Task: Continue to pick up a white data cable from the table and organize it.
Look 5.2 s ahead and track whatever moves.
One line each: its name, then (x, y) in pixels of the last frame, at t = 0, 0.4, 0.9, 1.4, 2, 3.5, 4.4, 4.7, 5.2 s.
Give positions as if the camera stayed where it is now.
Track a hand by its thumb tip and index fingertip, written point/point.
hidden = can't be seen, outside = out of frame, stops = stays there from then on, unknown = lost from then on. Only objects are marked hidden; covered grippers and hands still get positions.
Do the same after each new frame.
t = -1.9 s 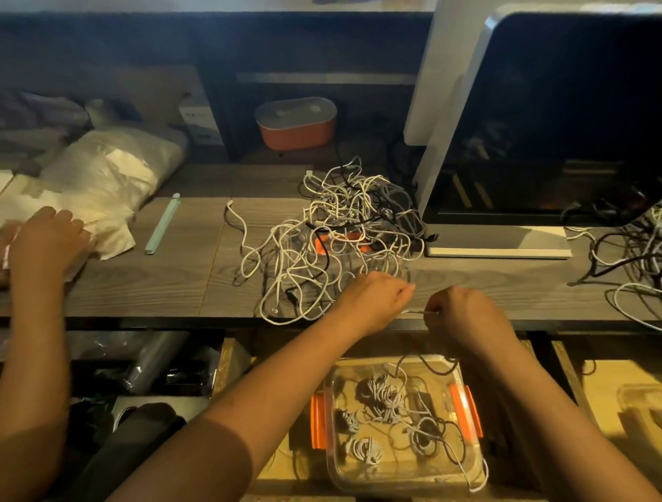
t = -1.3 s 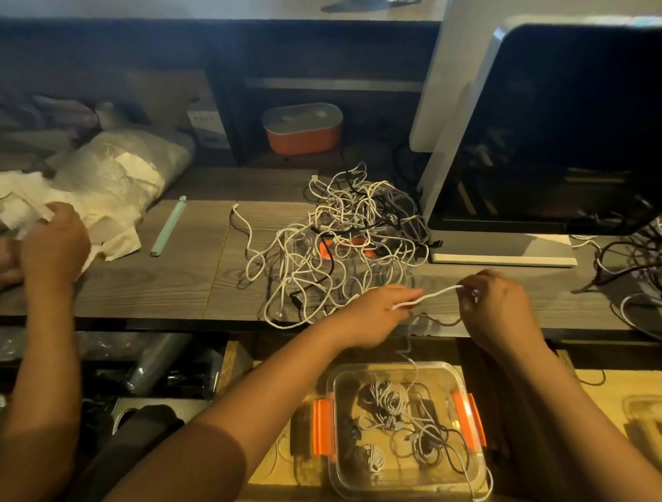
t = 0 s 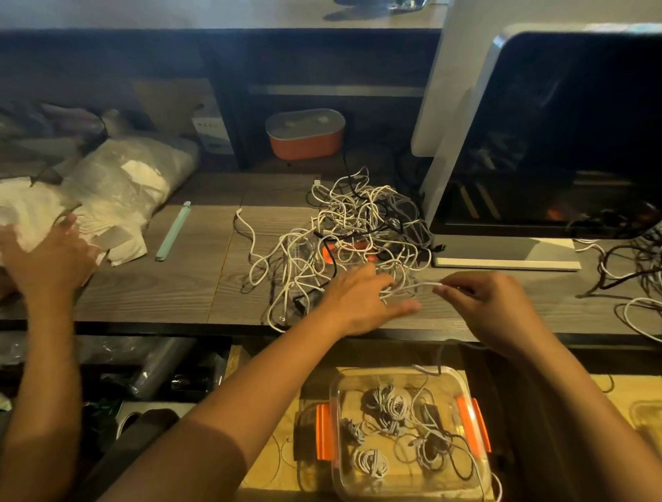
white data cable: (416, 286) (415, 288) (414, 293) (391, 325) (408, 309) (420, 307) (385, 309) (393, 307) (415, 292)
left hand: (417, 302)/(395, 282) (384, 307)/(396, 297) (418, 252)/(442, 241) (386, 253)/(389, 248) (387, 318)/(402, 291) (425, 304)/(400, 289) (386, 237)/(400, 236) (386, 246)/(385, 238) (389, 310)/(394, 299)
right hand: (434, 283)/(427, 281) (448, 273)/(442, 266) (411, 297)/(411, 329) (391, 329)/(388, 341) (426, 299)/(435, 302) (422, 303)/(420, 311) (374, 313)/(371, 329) (402, 309)/(401, 311) (437, 276)/(438, 274)

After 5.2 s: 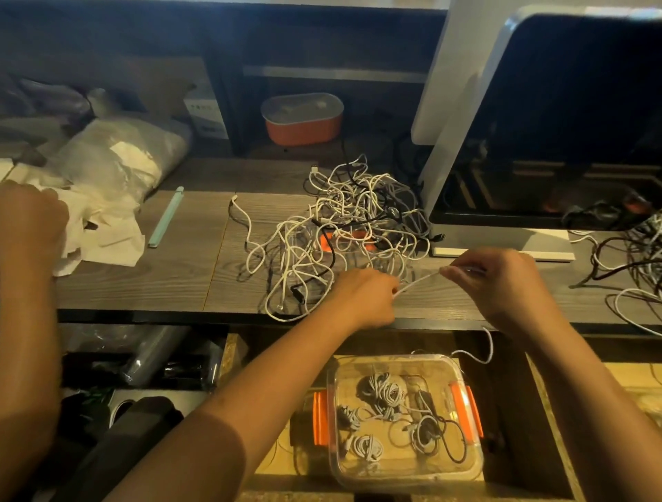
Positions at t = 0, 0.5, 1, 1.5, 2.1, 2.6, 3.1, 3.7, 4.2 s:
white data cable: (416, 282) (393, 267) (397, 284) (414, 282) (388, 248) (392, 317) (396, 302) (392, 287) (382, 300)
left hand: (389, 299)/(394, 288) (397, 219)/(416, 205) (403, 224)/(395, 212) (406, 295)/(423, 285) (401, 236)/(412, 233) (415, 263)/(422, 277) (423, 250)/(432, 307) (365, 247)/(399, 275) (364, 260)/(360, 284)
right hand: (439, 265)/(439, 263) (389, 281)/(382, 302) (402, 283)/(403, 287) (443, 266)/(436, 266) (378, 311)/(368, 322) (386, 323)/(389, 287) (400, 303)/(392, 302) (404, 283)/(394, 290) (383, 314)/(385, 272)

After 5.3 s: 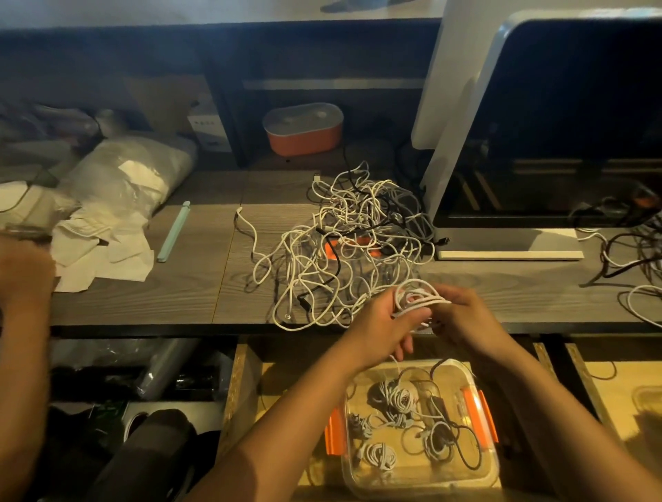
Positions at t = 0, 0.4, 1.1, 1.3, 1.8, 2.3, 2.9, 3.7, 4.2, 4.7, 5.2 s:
white data cable: (416, 298) (413, 327) (420, 329) (415, 320) (420, 304) (434, 336) (400, 296) (426, 322) (403, 285) (401, 302) (425, 317)
left hand: (426, 311)/(424, 303) (399, 323)/(406, 329) (407, 315)/(405, 327) (396, 306)/(397, 317) (414, 295)/(426, 300) (425, 325)/(444, 320) (384, 282)/(381, 287) (412, 274)/(425, 290) (361, 260)/(394, 278) (388, 259)/(398, 290) (407, 275)/(422, 308)
right hand: (418, 302)/(400, 303) (436, 311)/(428, 321) (458, 290)/(440, 293) (440, 323)/(426, 298) (413, 299)/(401, 305) (443, 319)/(438, 322) (390, 329)/(387, 337) (420, 301)/(424, 294) (394, 305)/(380, 298) (395, 323)/(392, 326) (424, 298)/(435, 288)

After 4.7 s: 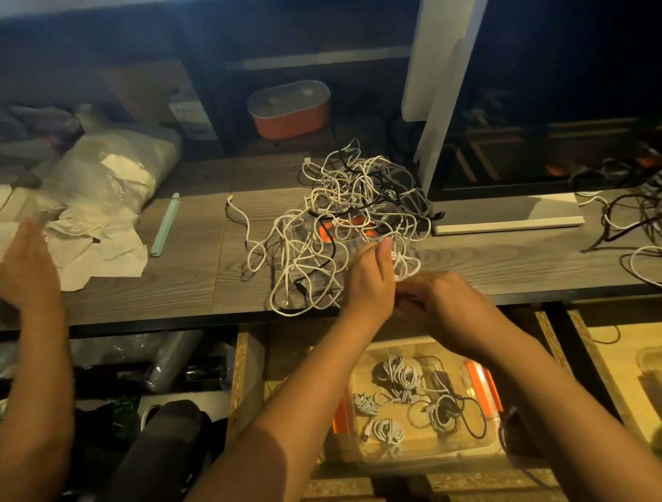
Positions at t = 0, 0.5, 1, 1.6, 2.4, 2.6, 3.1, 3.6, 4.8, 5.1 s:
white data cable: (397, 279) (422, 292) (403, 269) (410, 300) (381, 266) (382, 261) (383, 268) (382, 270) (397, 285) (419, 303)
left hand: (381, 236)/(393, 267) (402, 251)/(419, 283) (366, 243)/(398, 251) (402, 267)/(403, 297) (345, 241)/(373, 264) (348, 237)/(372, 257) (350, 248)/(366, 257) (350, 244)/(362, 257) (356, 251)/(385, 273) (387, 263)/(416, 289)
right hand: (392, 301)/(389, 304) (420, 273)/(430, 262) (396, 276)/(384, 283) (408, 284)/(408, 290) (393, 298)/(377, 292) (395, 286)/(388, 271) (399, 278)/(397, 267) (399, 278)/(396, 275) (412, 259)/(393, 260) (401, 268)/(414, 260)

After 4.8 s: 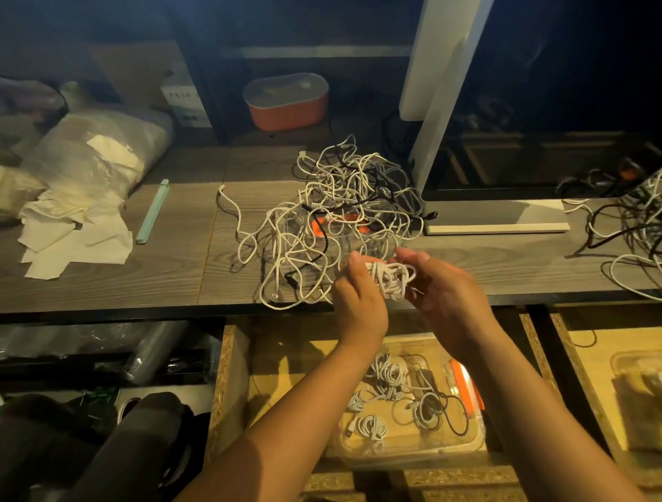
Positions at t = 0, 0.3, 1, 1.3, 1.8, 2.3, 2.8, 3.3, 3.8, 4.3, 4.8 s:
white data cable: (391, 279) (410, 298) (374, 309) (384, 334) (378, 370) (356, 379) stops
white data cable: hidden hidden hidden (372, 270) (372, 270) (372, 270) (395, 258) (387, 279) (423, 247) (401, 263) (411, 280)
left hand: (351, 245)/(378, 268) (381, 258)/(408, 285) (360, 275)/(373, 289) (366, 314)/(380, 318) (365, 337)/(366, 353) (358, 294)/(356, 272) (381, 279)/(392, 250) (375, 259)/(364, 247) (384, 254)/(390, 254) (387, 236)/(382, 239) (378, 257)/(369, 233)
right hand: (407, 255)/(387, 255) (395, 264)/(408, 256) (392, 299)/(392, 301) (407, 331)/(404, 335) (408, 352)/(395, 361) (384, 273)/(382, 287) (410, 263)/(401, 266) (400, 286)/(406, 284) (444, 221)/(434, 225) (397, 284)/(408, 298) (401, 250)/(410, 249)

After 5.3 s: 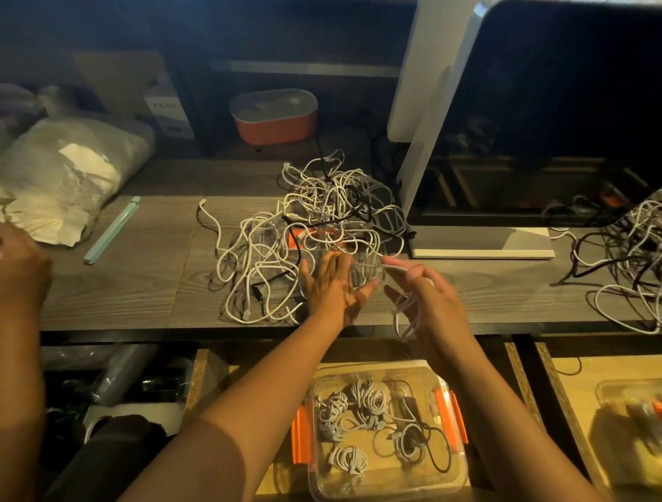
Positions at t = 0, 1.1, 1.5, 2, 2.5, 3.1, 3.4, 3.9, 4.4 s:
white data cable: (404, 302) (389, 295) (397, 283) (424, 252) (397, 253) (409, 252) (410, 248) (406, 264) (381, 264)
left hand: (374, 274)/(349, 252) (387, 282)/(387, 228) (379, 258)/(382, 227) (369, 242)/(378, 221) (381, 257)/(383, 234) (369, 240)/(367, 240) (378, 241)/(376, 233) (372, 265)/(381, 234) (373, 267)/(396, 221)
right hand: (399, 269)/(380, 276) (373, 300)/(375, 311) (396, 253)/(377, 238) (398, 244)/(409, 239) (395, 247)/(389, 249) (405, 248)/(397, 262) (418, 247)/(409, 255) (414, 263)/(413, 264) (377, 268)/(374, 255)

